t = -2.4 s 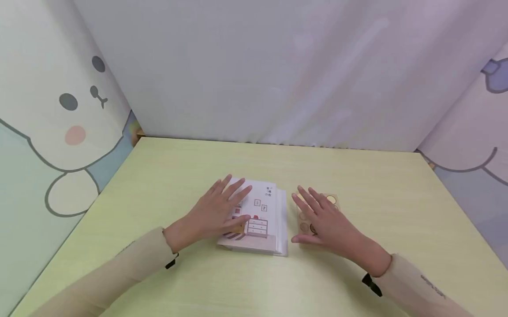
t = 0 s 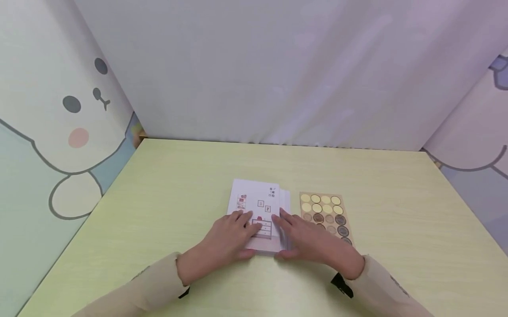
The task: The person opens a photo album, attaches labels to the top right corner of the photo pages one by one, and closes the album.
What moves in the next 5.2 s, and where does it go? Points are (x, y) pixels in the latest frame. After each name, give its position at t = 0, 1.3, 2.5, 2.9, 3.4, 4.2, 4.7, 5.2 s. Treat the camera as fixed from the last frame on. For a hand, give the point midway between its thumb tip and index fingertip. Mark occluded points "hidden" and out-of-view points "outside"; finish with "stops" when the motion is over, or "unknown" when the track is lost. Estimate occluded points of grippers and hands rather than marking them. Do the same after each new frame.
white photo album: (257, 218) (255, 216) (235, 214) (231, 215) stops
left hand: (258, 242) (245, 231) (182, 218) (173, 221) (169, 229) (175, 240) (176, 243) (204, 231)

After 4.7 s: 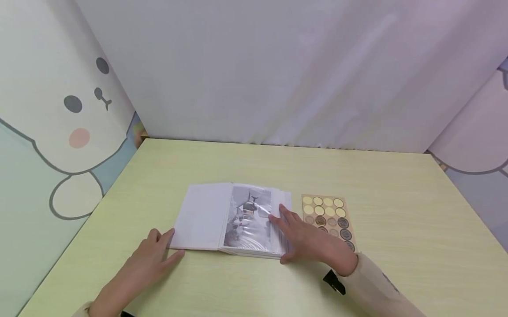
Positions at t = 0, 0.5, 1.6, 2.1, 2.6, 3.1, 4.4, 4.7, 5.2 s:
left hand: (175, 245) (204, 233) (244, 240) stops
right hand: (276, 242) (274, 241) (268, 235) (267, 241) (266, 241) (265, 238) (260, 233) (263, 229) (271, 229)

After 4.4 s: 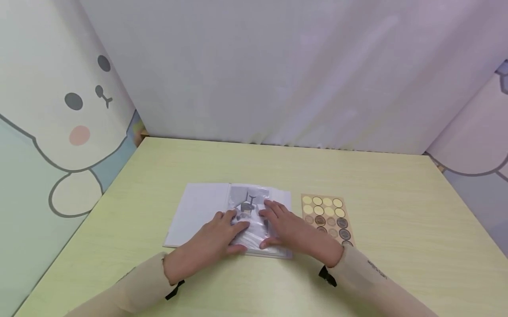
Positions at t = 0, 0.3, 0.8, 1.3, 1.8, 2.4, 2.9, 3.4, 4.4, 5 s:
right hand: (260, 232) (263, 228) (271, 228) (292, 218) (311, 217) stops

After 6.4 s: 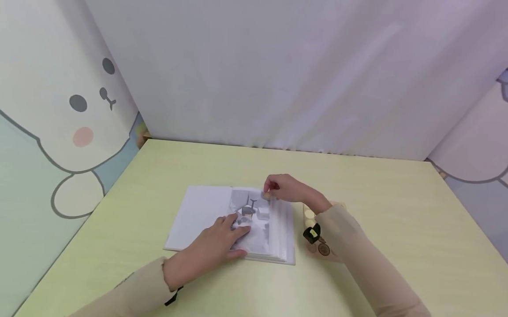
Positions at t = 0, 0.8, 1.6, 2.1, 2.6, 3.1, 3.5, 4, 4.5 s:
right hand: (267, 195) (264, 196) (263, 198) (261, 200) (263, 200) (264, 201) (265, 201) (278, 206) (278, 240)

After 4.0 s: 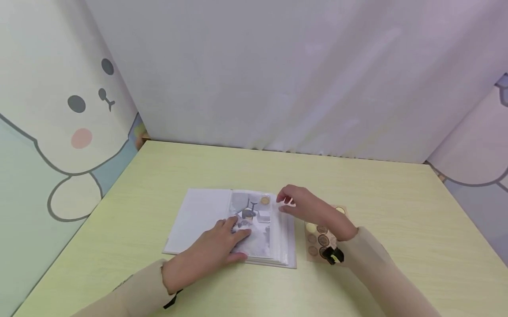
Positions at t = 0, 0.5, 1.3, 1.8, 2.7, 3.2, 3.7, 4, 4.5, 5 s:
left hand: (248, 247) (249, 246) (248, 246) (229, 230) (182, 242) (187, 248) (238, 242) (248, 246) stops
right hand: (279, 209) (279, 243) (273, 246) (272, 248) (272, 247) (272, 247) (272, 247) (272, 247) (272, 247) (278, 245)

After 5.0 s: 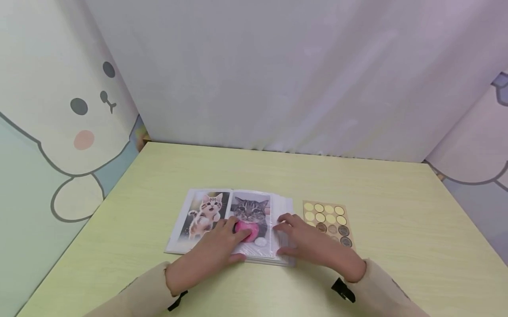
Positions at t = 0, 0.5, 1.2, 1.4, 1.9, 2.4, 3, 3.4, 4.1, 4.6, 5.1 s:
dark brown round sticker: (321, 226) (321, 226) (321, 226) (323, 227) (322, 228) (322, 227) (322, 226) (321, 226) (310, 212) (266, 197) (238, 192)
right hand: (277, 244) (308, 221) (325, 225) (324, 227) (326, 231) (326, 231) (325, 227) (326, 226) (312, 213) (267, 199) (238, 192)

